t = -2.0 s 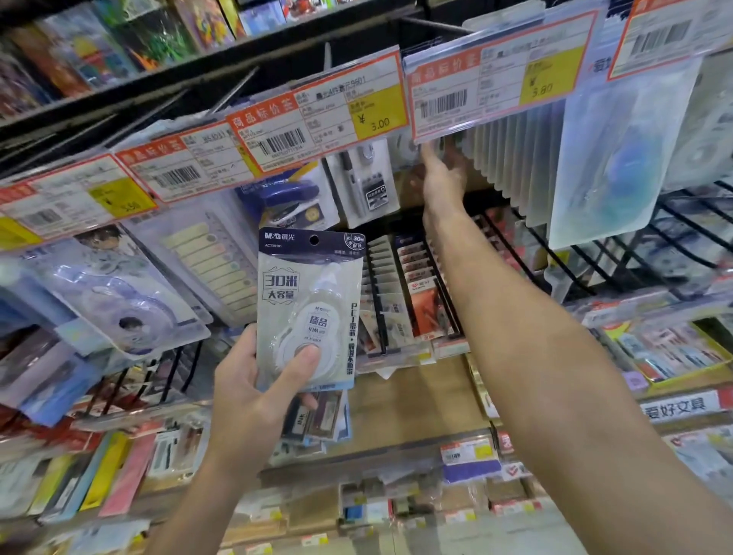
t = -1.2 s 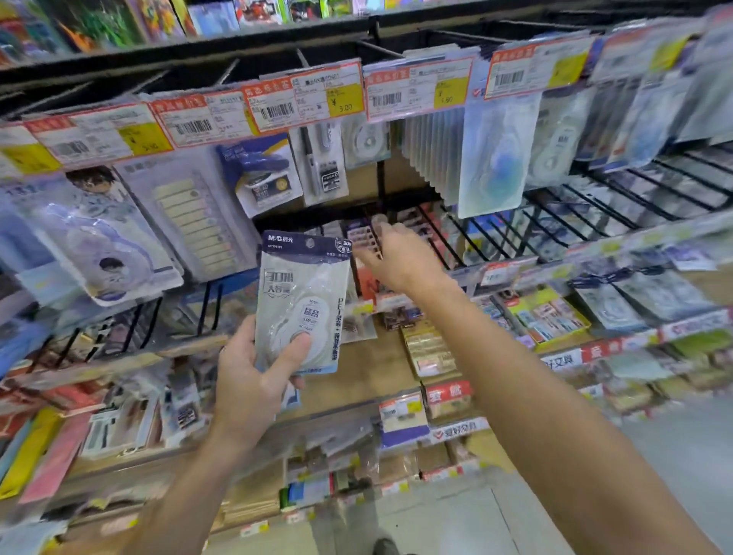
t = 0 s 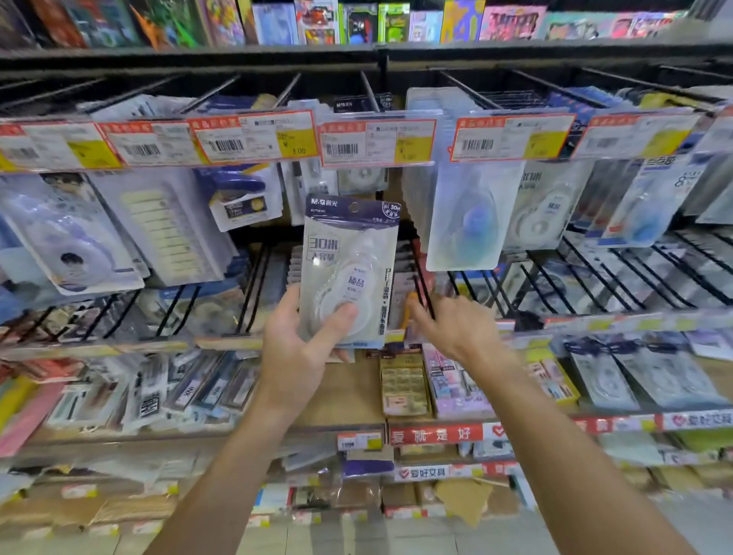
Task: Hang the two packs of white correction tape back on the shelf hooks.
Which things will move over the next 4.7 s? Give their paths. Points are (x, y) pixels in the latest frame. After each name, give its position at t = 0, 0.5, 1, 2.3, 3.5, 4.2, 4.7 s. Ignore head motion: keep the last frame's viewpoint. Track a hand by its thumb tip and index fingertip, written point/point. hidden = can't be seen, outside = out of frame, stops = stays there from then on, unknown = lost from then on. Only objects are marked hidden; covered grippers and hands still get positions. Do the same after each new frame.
white correction tape pack: (348, 271) (353, 220) (371, 212) (369, 209) (366, 217) stops
left hand: (352, 307)/(341, 284) (358, 243)/(349, 222) (376, 240)/(372, 219) (375, 228)/(375, 216) (372, 233)/(376, 215) (376, 234)/(381, 220) (375, 230)/(374, 217)

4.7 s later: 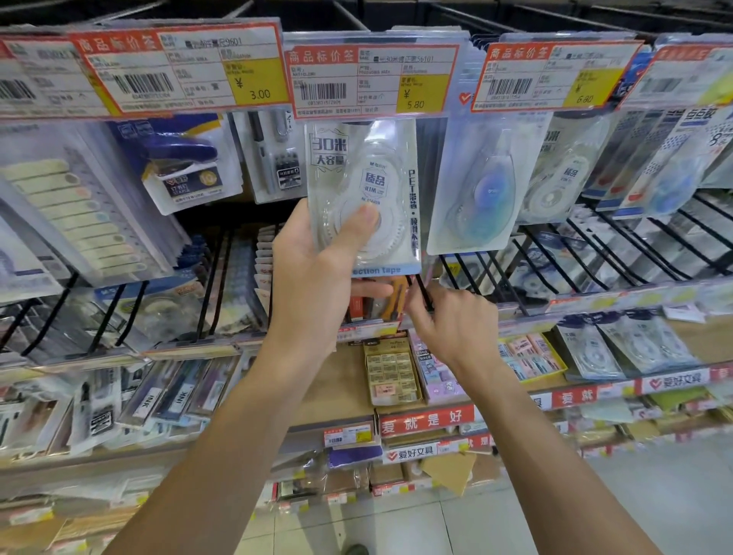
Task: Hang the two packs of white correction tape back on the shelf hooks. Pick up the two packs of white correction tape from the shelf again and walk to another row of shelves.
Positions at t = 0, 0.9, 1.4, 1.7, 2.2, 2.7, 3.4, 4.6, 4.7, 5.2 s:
white correction tape pack: (364, 189) (343, 140) (339, 132) (342, 132) (346, 132) (346, 132) hidden hidden hidden hidden
left hand: (369, 207)/(366, 189) (346, 155)/(321, 173) (347, 139)/(334, 162) (353, 136)/(338, 161) (336, 201)/(329, 196) (463, 383)/(427, 342) (720, 515)/(682, 465) outside/(726, 350) outside/(724, 355) outside/(701, 361)
right hand: (417, 285)/(433, 315) (418, 286)/(434, 316) (416, 286)/(435, 316) (417, 287)/(435, 313) (415, 287)/(439, 316) (475, 364)/(484, 333) outside outside outside/(725, 362) (673, 338)/(679, 331)

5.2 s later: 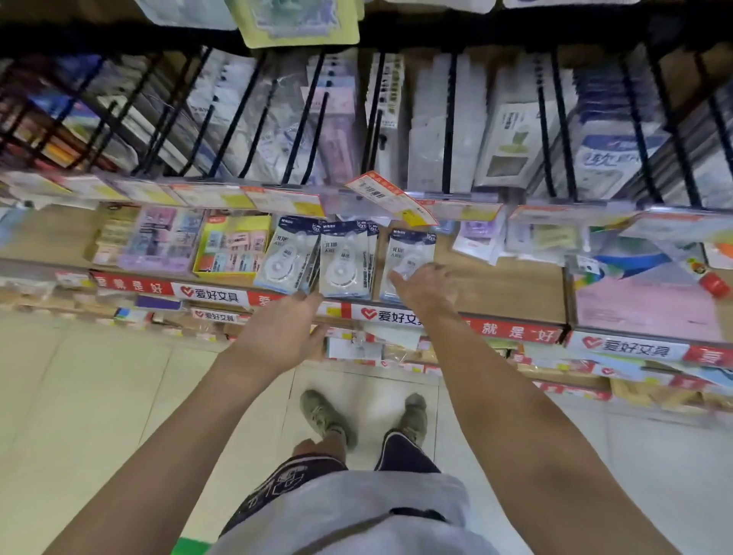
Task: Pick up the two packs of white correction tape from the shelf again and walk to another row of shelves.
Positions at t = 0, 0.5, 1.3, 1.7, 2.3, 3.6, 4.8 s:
white correction tape pack: (408, 264) (409, 270) (524, 301) (540, 325) (529, 323) (293, 361) outside
white correction tape pack: hidden hidden (411, 265) (409, 264) (425, 274) (209, 378) outside
left hand: (326, 320)/(321, 294) (331, 313)/(326, 289) (415, 297)/(401, 275) (420, 287)/(390, 270) (438, 301)/(411, 270) (213, 404)/(213, 364) outside
right hand: (392, 269)/(438, 266) (406, 274)/(436, 269) (529, 321)/(534, 313) (541, 349)/(553, 337) (532, 345)/(544, 333) (295, 379)/(300, 359) outside

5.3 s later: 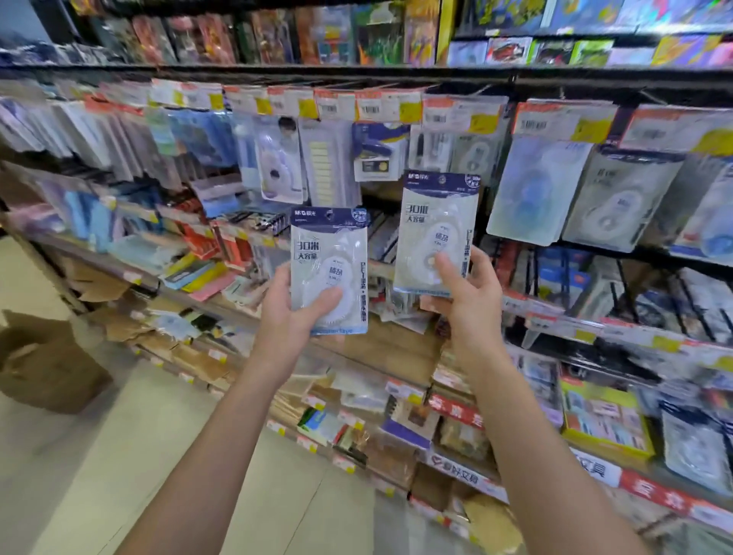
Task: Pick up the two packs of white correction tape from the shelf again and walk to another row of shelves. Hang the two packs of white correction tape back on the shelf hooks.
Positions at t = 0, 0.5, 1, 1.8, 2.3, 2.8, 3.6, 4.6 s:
white correction tape pack: (436, 235) (434, 193) (459, 173) (453, 182) (451, 176) (453, 171) (464, 169) (472, 169)
white correction tape pack: (329, 271) (346, 219) (371, 197) (380, 200) (384, 196) (369, 190) (386, 188) (397, 189)
left hand: (337, 290)/(321, 262) (348, 234)/(343, 211) (372, 211)/(370, 189) (377, 213)/(378, 192) (385, 209)/(381, 187) (371, 202)/(369, 182) (379, 200)/(384, 178) (389, 199)/(394, 178)
right hand: (439, 255)/(445, 245) (430, 211)/(440, 203) (445, 183)/(468, 183) (451, 193)/(465, 190) (448, 190)/(462, 189) (451, 182)/(461, 185) (464, 172)/(478, 186) (451, 193)/(461, 205)

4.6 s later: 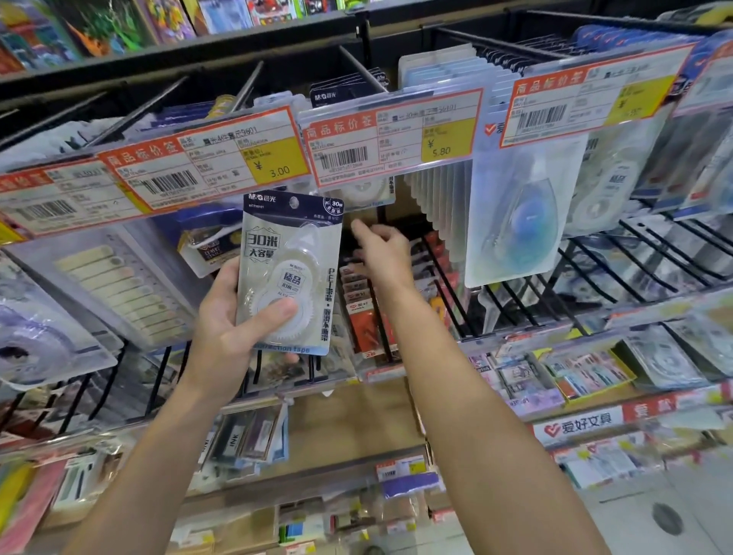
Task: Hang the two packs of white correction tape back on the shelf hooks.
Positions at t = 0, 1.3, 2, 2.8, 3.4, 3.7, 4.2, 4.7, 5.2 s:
white correction tape pack: (290, 272) (372, 271) (383, 251) (391, 258) (383, 248) (393, 252) (394, 259) (397, 263) (410, 229)
left hand: (289, 302)/(274, 257) (383, 294)/(352, 246) (391, 275)/(352, 227) (392, 269)/(385, 254) (387, 258)/(376, 239) (398, 259)/(386, 237) (400, 265)/(394, 244) (403, 272)/(393, 245) (407, 212)/(409, 200)
right hand: (354, 223)/(368, 229) (438, 309)/(466, 325) (439, 306)/(472, 335) (443, 307)/(471, 332) (444, 307)/(467, 322) (444, 306)/(467, 321) (446, 307)/(475, 333) (446, 307)/(472, 327) (448, 305)/(476, 337)

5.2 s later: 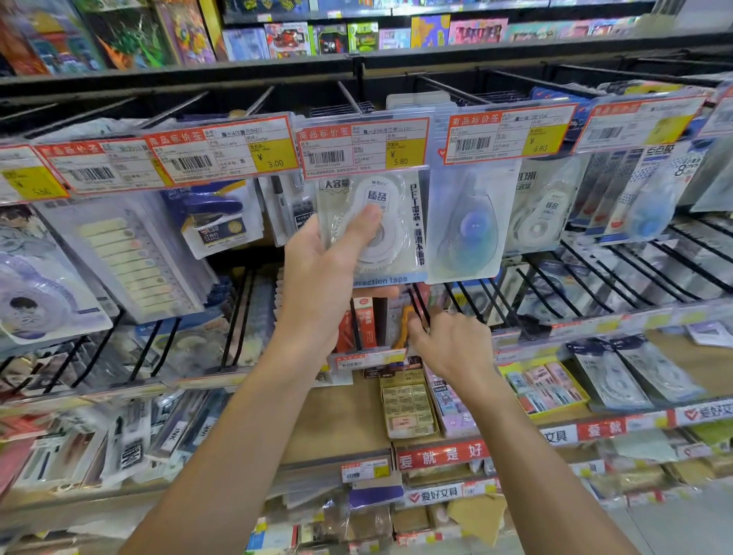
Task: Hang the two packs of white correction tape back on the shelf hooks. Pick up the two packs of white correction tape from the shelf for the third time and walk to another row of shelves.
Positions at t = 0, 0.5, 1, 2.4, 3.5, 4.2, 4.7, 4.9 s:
white correction tape pack: (370, 215) (360, 233) (366, 231) (342, 194) (349, 183) (349, 183) (349, 183) hidden
left hand: (372, 207)/(376, 200) (362, 237)/(363, 220) (375, 243)/(372, 232) (346, 206)/(324, 206) (346, 315)/(338, 293) outside outside outside
right hand: (414, 305)/(437, 336) (414, 307)/(438, 336) (413, 308)/(435, 334) (414, 307)/(434, 327) (415, 323)/(436, 312) outside outside outside

